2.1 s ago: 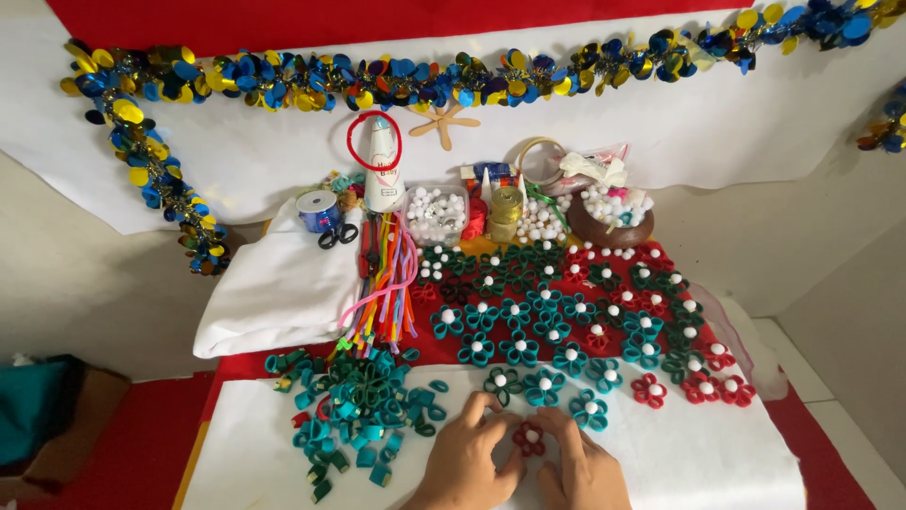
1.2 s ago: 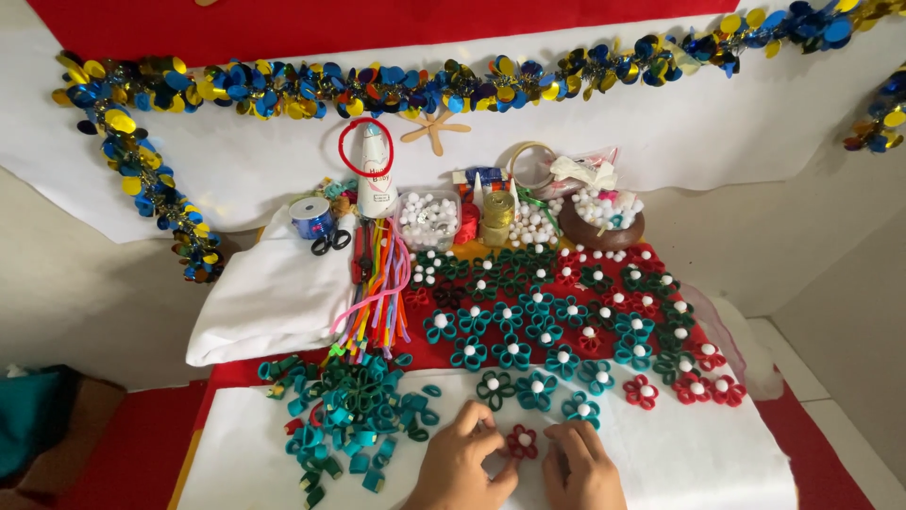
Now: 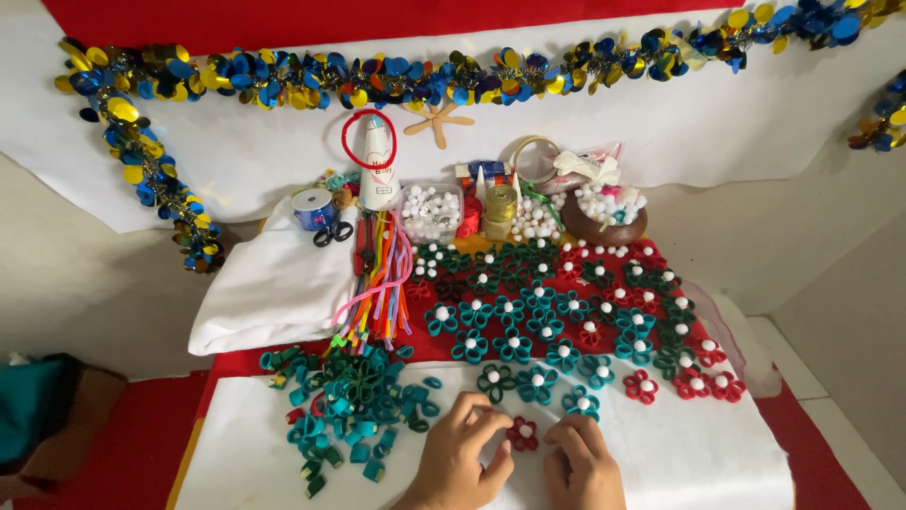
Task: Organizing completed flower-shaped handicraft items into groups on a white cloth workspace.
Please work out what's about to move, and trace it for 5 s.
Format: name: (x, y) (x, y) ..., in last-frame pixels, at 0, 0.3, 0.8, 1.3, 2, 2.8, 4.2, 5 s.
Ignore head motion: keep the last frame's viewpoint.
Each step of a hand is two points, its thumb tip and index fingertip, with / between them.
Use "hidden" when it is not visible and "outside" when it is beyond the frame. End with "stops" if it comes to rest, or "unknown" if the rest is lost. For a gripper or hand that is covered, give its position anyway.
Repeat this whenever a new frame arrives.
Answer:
left hand: (504, 443)/(509, 430) (513, 455)/(526, 431) (511, 455)/(521, 432) (512, 455)/(521, 429) (505, 450)/(502, 438) (473, 488)/(474, 501) (477, 477)/(465, 490) (477, 471)/(461, 482)
right hand: (561, 450)/(548, 445) (558, 447)/(539, 429) (557, 448)/(539, 429) (556, 448)/(541, 422) (561, 457)/(549, 438) (567, 463)/(559, 448) (564, 426)/(597, 399) (559, 423)/(602, 407)

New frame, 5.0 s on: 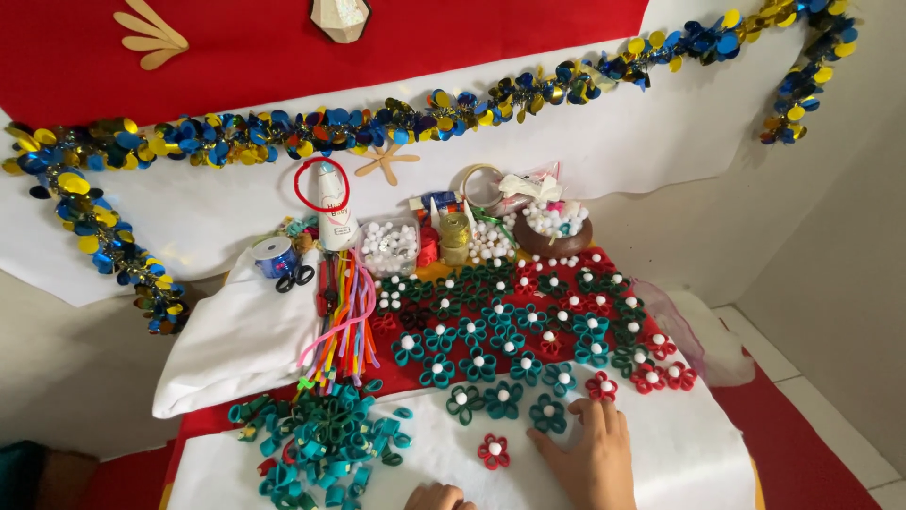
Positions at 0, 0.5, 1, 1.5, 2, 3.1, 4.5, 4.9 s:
left hand: (466, 497)/outside (467, 498)/outside (467, 506)/outside (463, 506)/outside outside outside (475, 502)/(475, 489) (491, 462)/(473, 430)
right hand: (534, 435)/(572, 412) (530, 435)/(570, 425) (537, 436)/(566, 404) (538, 434)/(559, 399) (540, 434)/(558, 398) (532, 439)/(549, 410) (547, 458)/(550, 468) (525, 451)/(514, 433)

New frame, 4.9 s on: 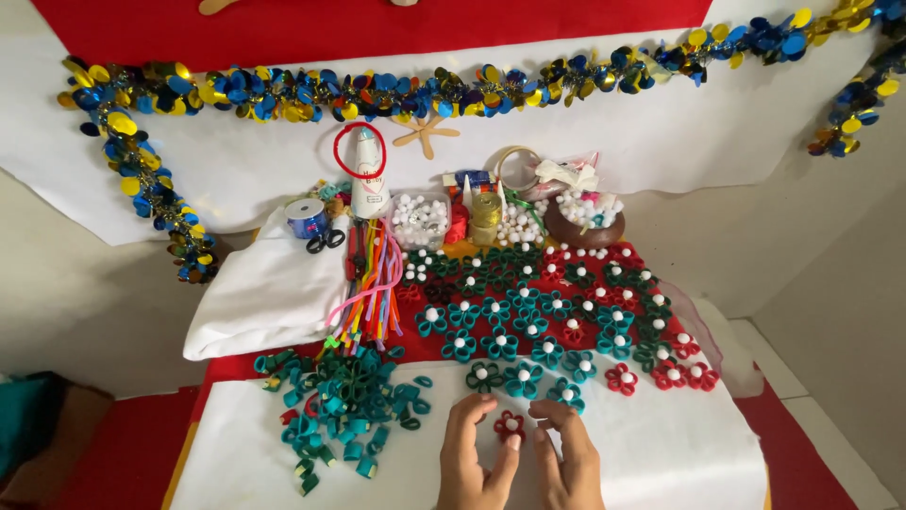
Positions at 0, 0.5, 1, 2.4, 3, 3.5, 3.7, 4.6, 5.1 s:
left hand: (511, 435)/(495, 403) (508, 436)/(493, 407) (515, 441)/(497, 415) (514, 448)/(495, 424) stops
right hand: (543, 429)/(532, 411) (573, 316)/(562, 312) (516, 300)/(528, 310) (536, 294)/(549, 308) (539, 308)/(546, 322) (535, 326)/(535, 329) (533, 330)/(532, 329) (532, 334)/(534, 332) (538, 325)/(544, 325)

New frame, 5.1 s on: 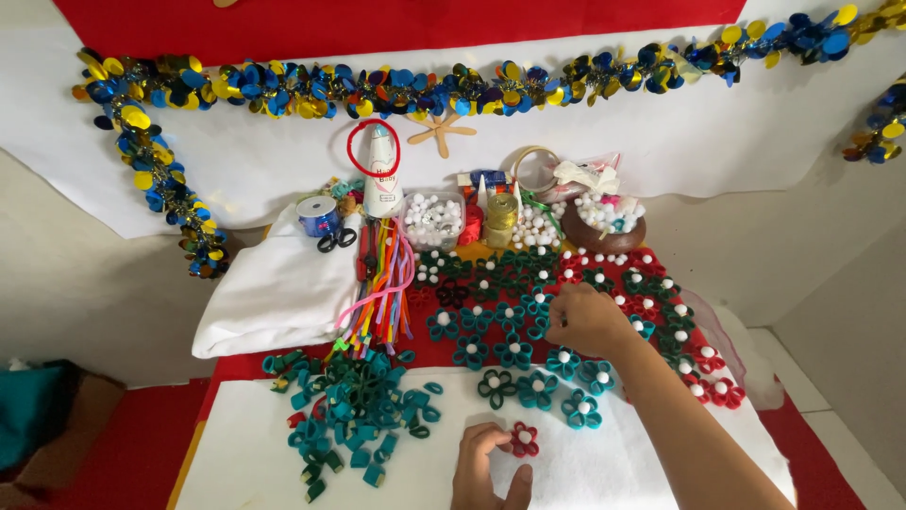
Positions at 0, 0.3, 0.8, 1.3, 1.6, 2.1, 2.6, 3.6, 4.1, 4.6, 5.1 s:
teal petal loop: hidden hidden (498, 442) (500, 448) (493, 440) (496, 438) (558, 345) hidden hidden hidden hidden
small white pom-pom: hidden hidden hidden (514, 434) (558, 409) hidden hidden hidden hidden hidden hidden
left hand: (525, 462)/(509, 436) (527, 465)/(509, 436) (520, 457)/(487, 414) (511, 447)/(503, 433) (510, 439)/(496, 425) (514, 440)/(499, 427) (520, 439)/(495, 423) (513, 442)/(499, 434) stops
right hand: (555, 334)/(561, 334) (554, 341)/(561, 337) (512, 441)/(516, 441) (516, 434)/(528, 435) (567, 403)/(579, 395) (506, 430)/(510, 438) (556, 348)/(557, 355) (552, 335)/(558, 341) (545, 338)/(546, 343) (556, 318)/(556, 330) (543, 341)/(534, 339)

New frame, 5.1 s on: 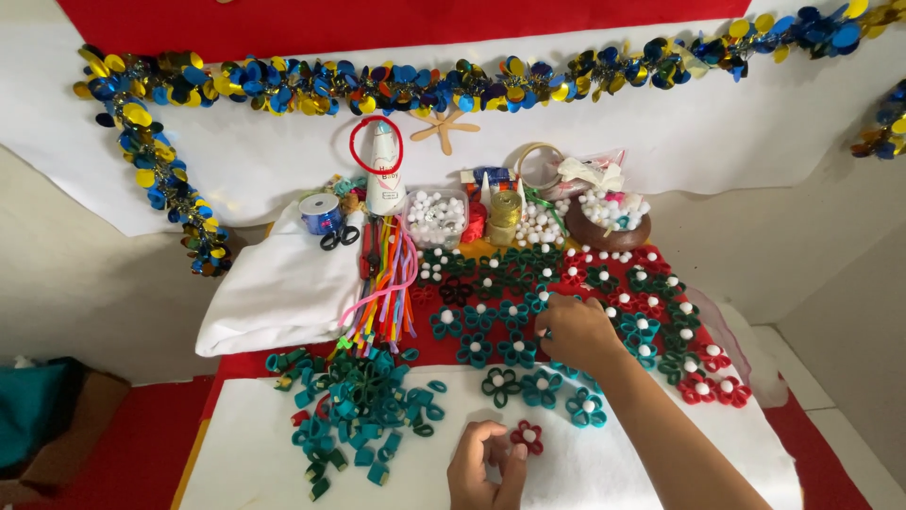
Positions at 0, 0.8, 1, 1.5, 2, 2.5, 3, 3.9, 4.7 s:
teal petal loop: hidden hidden hidden hidden (522, 445) (511, 437) (506, 436) (556, 332) hidden
left hand: (520, 444)/(507, 435) (521, 444)/(508, 435) (521, 443)/(508, 435) (518, 440)/(505, 429) (523, 443)/(530, 442) (504, 426)/(510, 442) (500, 424)/(511, 438) (481, 432)/(503, 432) (484, 433)/(503, 432)
right hand: (549, 340)/(540, 337) (547, 331)/(561, 339) (546, 339)/(554, 339) (547, 346)/(558, 354) (534, 451)/(524, 452) (513, 454)/(515, 443) (510, 450)/(509, 445) (565, 333)/(566, 344) (557, 334)/(557, 341)

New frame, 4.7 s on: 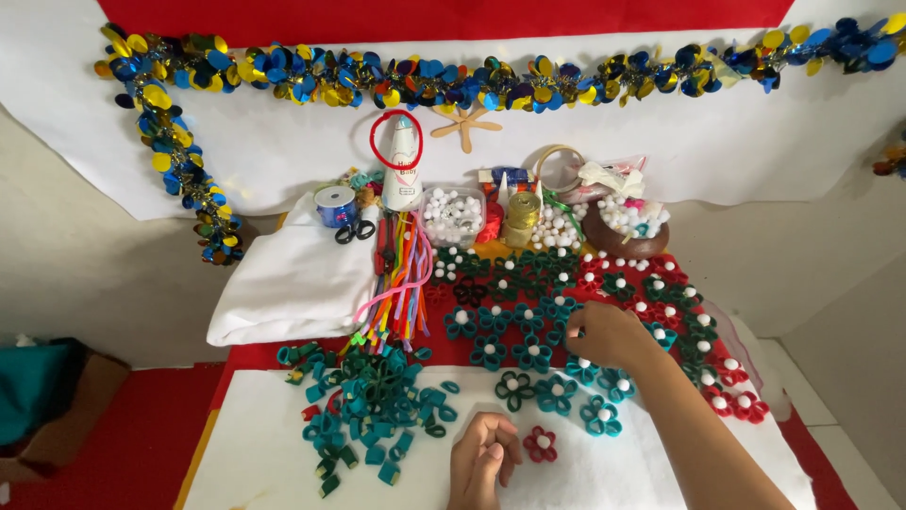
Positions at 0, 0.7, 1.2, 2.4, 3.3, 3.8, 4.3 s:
right hand: (573, 339)/(573, 347) (586, 341)/(580, 338) (575, 333)/(578, 338) (561, 339)/(554, 330) (565, 342)/(563, 343) (590, 327)/(571, 325) (576, 329)/(563, 324)

